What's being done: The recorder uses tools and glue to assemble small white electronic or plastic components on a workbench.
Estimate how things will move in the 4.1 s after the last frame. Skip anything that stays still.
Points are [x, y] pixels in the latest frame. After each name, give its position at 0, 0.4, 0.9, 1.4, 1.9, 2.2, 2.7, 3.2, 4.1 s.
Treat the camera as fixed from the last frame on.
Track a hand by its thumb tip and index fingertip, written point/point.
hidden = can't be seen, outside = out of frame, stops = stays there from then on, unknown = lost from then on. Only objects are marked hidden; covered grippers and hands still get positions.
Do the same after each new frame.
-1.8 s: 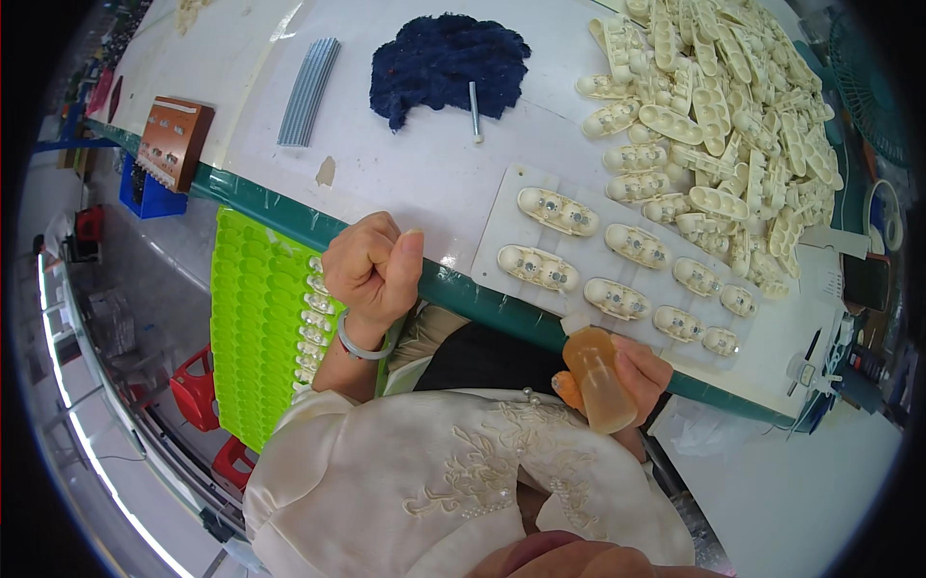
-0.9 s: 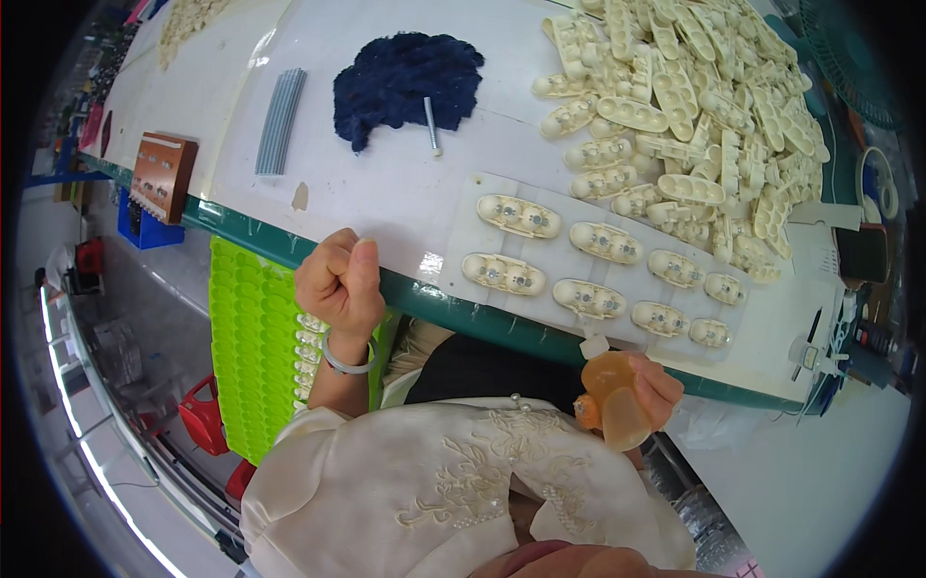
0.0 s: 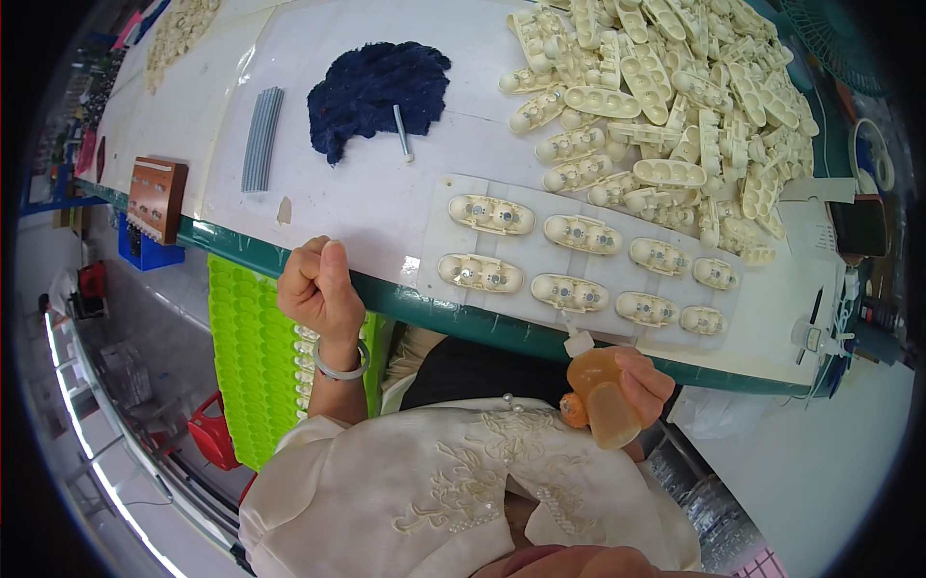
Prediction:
amber glue bottle: [600, 394] [613, 394] [613, 388] [624, 392] [614, 390] [622, 393] [624, 395] [656, 402] [658, 401]
right hand: [586, 389]/[621, 383] [577, 394]/[627, 379] [595, 389]/[622, 366] [589, 401]/[645, 369] [593, 385]/[631, 372] [616, 381]/[636, 370] [627, 386]/[647, 374] [638, 397]/[671, 387] [644, 391]/[677, 383]

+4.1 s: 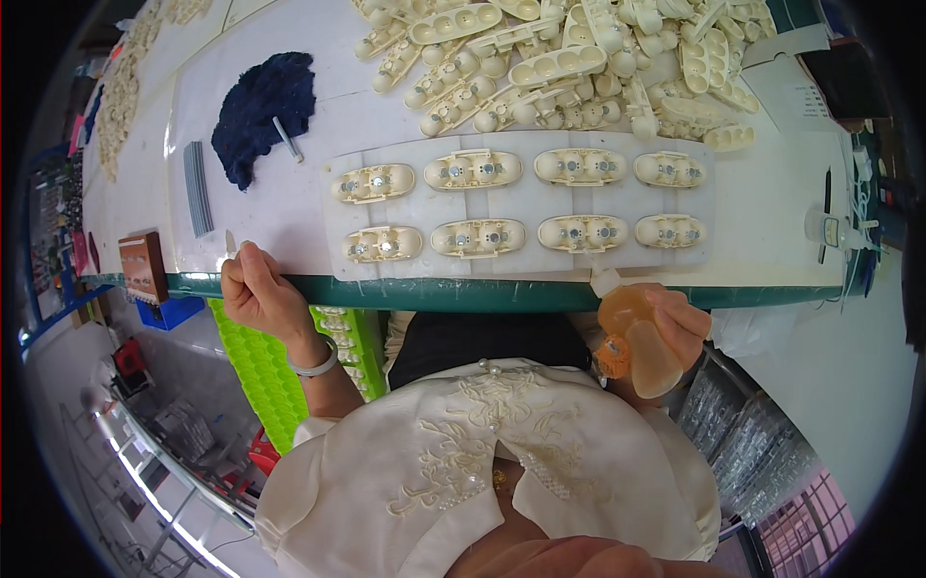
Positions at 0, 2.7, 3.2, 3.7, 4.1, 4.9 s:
amber glue bottle: [638, 338] [715, 320] [734, 324] [735, 324] [730, 325] [808, 192]
right hand: [622, 328]/[656, 314] [693, 313]/[714, 290] [717, 310]/[730, 296] [725, 313]/[732, 293] [716, 314]/[730, 295] [792, 196]/[833, 196]

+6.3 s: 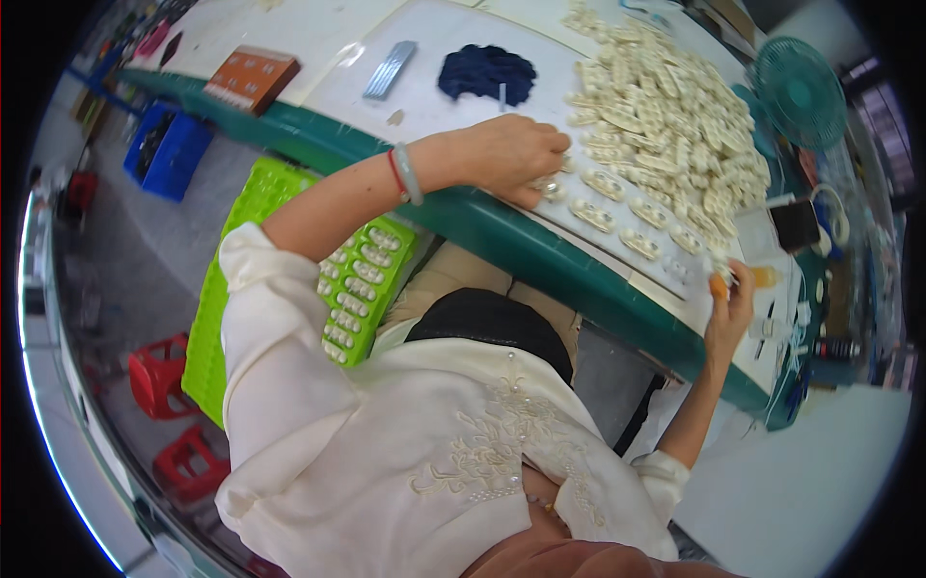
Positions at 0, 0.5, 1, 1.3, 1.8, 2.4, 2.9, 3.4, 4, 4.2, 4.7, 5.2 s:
cream oval plastic part: [544, 186] [247, 281] [237, 448] [241, 445] [242, 432] [237, 426] stops
cream oval plastic part: [725, 277] [407, 255] [335, 193] [340, 187] [328, 201] [323, 198] [329, 201] [316, 201] stops
cream oval plastic part: [552, 154] [552, 154] [552, 154] [552, 154] [552, 154] [552, 154] [552, 154] [552, 154] [563, 156] [471, 161] [248, 206] [243, 424]
cream oval plastic part: [641, 244] [641, 244] [641, 244] [641, 244] [641, 244] [641, 244] [641, 244] [641, 244] [678, 246] [547, 247] [337, 220] [319, 208]
left hand: [533, 187]/[539, 168] [258, 294]/[246, 280] [238, 453]/[240, 448] [243, 448]/[247, 446] [243, 432]/[243, 442] [329, 205]/[315, 193] [330, 213]/[333, 201] [310, 206]/[310, 204] [549, 162]/[560, 142] [553, 165]/[558, 143] [256, 232]/[253, 216] [253, 425]/[252, 432]
right hand: [711, 280]/[724, 263] [430, 261]/[415, 242] [335, 201]/[342, 186] [334, 195]/[346, 181] [335, 211]/[341, 187] [565, 283]/[558, 265] [553, 293]/[547, 273] [687, 279]/[709, 255] [672, 269]/[686, 246] [551, 270]/[549, 239] [340, 231]/[345, 214] [327, 219]/[332, 197]

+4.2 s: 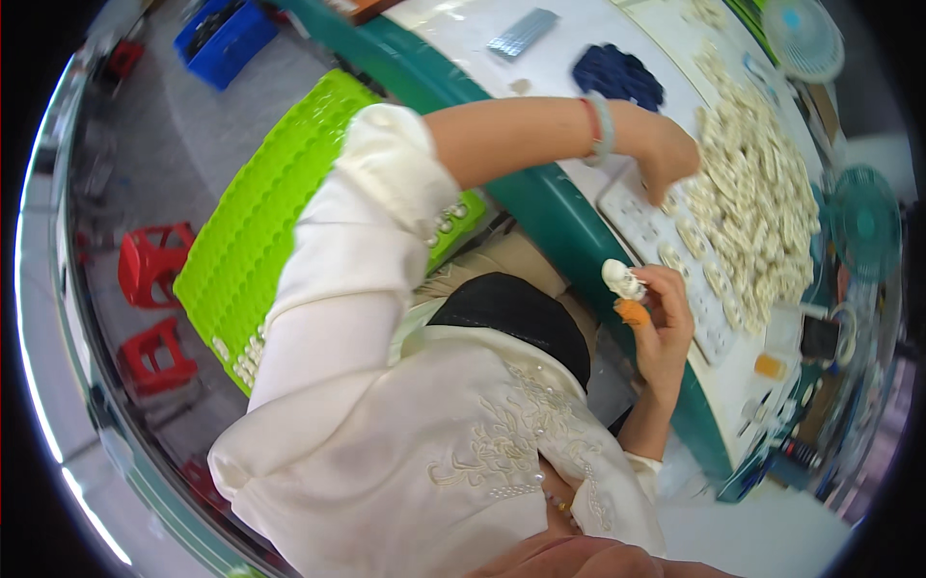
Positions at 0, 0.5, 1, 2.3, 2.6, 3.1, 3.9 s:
cream oval plastic part: [582, 167] [323, 128] [231, 351] hidden [224, 345] stops
cream oval plastic part: [624, 280] [397, 167] [378, 148] hidden [365, 152] stops
cream oval plastic part: hidden hidden hidden [676, 269] [597, 165] [253, 338] hidden
cream oval plastic part: hidden hidden hidden [772, 339] [609, 365] [364, 166] hidden
left hand: [646, 196]/[656, 176] [318, 160]/[316, 140] [241, 354]/[237, 360] [654, 267]/[664, 248] [575, 200]/[571, 158] [261, 346]/[257, 343] [244, 274]/[226, 270]
right hand: [621, 304]/[633, 276] [400, 180]/[410, 164] [386, 161]/[398, 140] [757, 335]/[770, 321] [608, 361]/[625, 333] [364, 178]/[382, 161] [641, 263]/[651, 247]

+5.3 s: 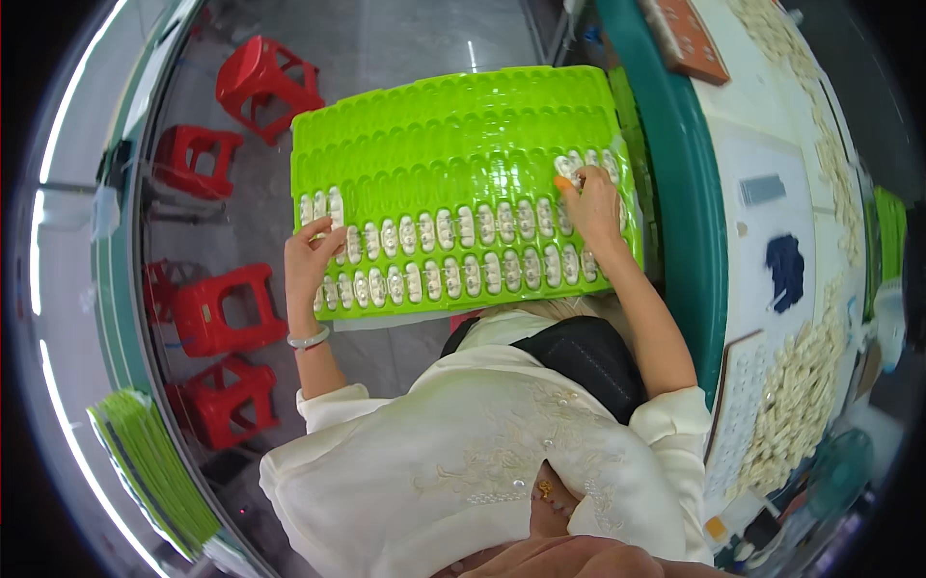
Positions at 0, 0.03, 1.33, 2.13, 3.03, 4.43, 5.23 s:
cream oval plastic part: hidden hidden hidden hidden hidden [766, 417] [744, 436]
left hand: [343, 230]/[335, 219] [341, 236]/[332, 227] [722, 295]/[737, 302] [761, 331]/[766, 320] [767, 355]/[769, 346] [754, 357]/[771, 353] [765, 352]/[777, 358]
right hand: [560, 187]/[576, 177] [556, 185]/[574, 175] [766, 403]/[777, 396] [766, 385]/[772, 376] [771, 385]/[776, 379] [755, 429]/[777, 417] [734, 446]/[750, 439]

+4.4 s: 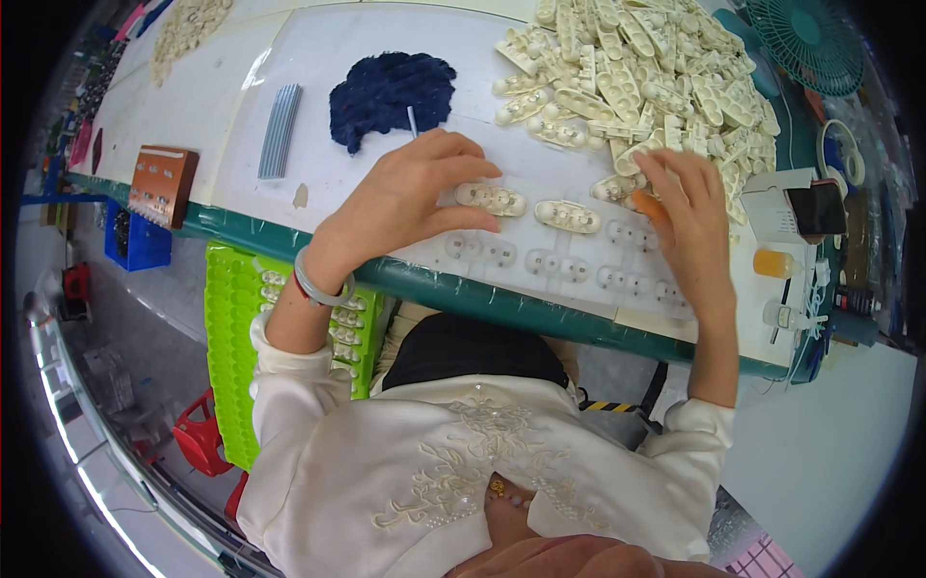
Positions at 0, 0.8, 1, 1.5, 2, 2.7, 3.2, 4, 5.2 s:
clear glue bottle with label: [783, 315] [783, 315] [783, 315] [783, 315] [783, 315] [783, 315] [783, 315] [783, 315] [800, 347]
cream oval plastic part: [619, 188] [632, 230] [623, 241] [633, 234] stops
cream oval plastic part: hidden [524, 143] [501, 176] [505, 261] [491, 248] [482, 249] stops
cream oval plastic part: hidden [589, 155] [589, 155] [585, 158] [684, 250] stops
cream oval plastic part: hidden hidden [522, 104] [522, 104] [522, 104] [498, 100] [571, 269] hidden [557, 265]
cream oval plastic part: hidden hidden hidden hidden hidden [656, 217] [652, 275] [634, 281] [625, 280]
cream oval plastic part: hidden hidden hidden hidden hidden [686, 248] [688, 276] [678, 291] [677, 293]
left hand: [486, 206]/[496, 170] [515, 154]/[534, 134] [495, 194]/[518, 163] [490, 287]/[511, 266] [478, 267]/[492, 248] [492, 109]/[490, 94] [538, 278]/[565, 254] [604, 293]/[624, 280] [559, 172]/[567, 142]
right hand: [634, 207]/[631, 166] [640, 249]/[645, 220] [638, 260]/[645, 232] [623, 182]/[616, 156] [692, 266]/[701, 246] [698, 256]/[702, 232] [689, 294]/[696, 269] [674, 299]/[685, 278] [806, 371]/[799, 321]

